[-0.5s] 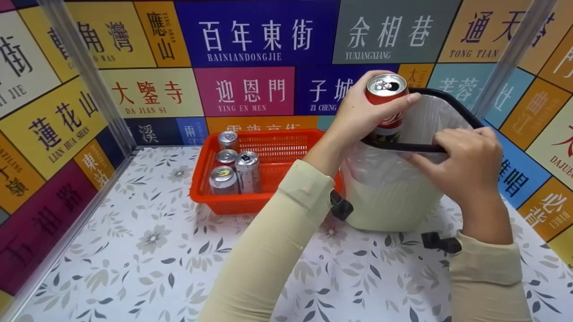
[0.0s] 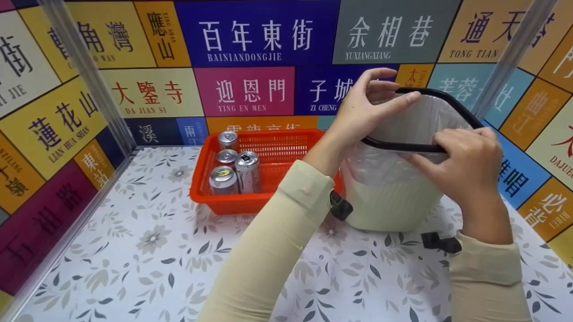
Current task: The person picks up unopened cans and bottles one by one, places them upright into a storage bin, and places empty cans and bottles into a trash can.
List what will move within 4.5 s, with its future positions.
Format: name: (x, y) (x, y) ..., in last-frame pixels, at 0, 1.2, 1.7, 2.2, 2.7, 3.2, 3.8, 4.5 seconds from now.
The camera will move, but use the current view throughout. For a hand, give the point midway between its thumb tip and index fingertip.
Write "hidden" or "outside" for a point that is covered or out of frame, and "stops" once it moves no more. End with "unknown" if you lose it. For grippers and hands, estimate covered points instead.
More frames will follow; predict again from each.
left hand: (408, 83) (403, 84) (364, 93) (333, 118) (301, 143) (270, 167) (220, 170) (203, 175)

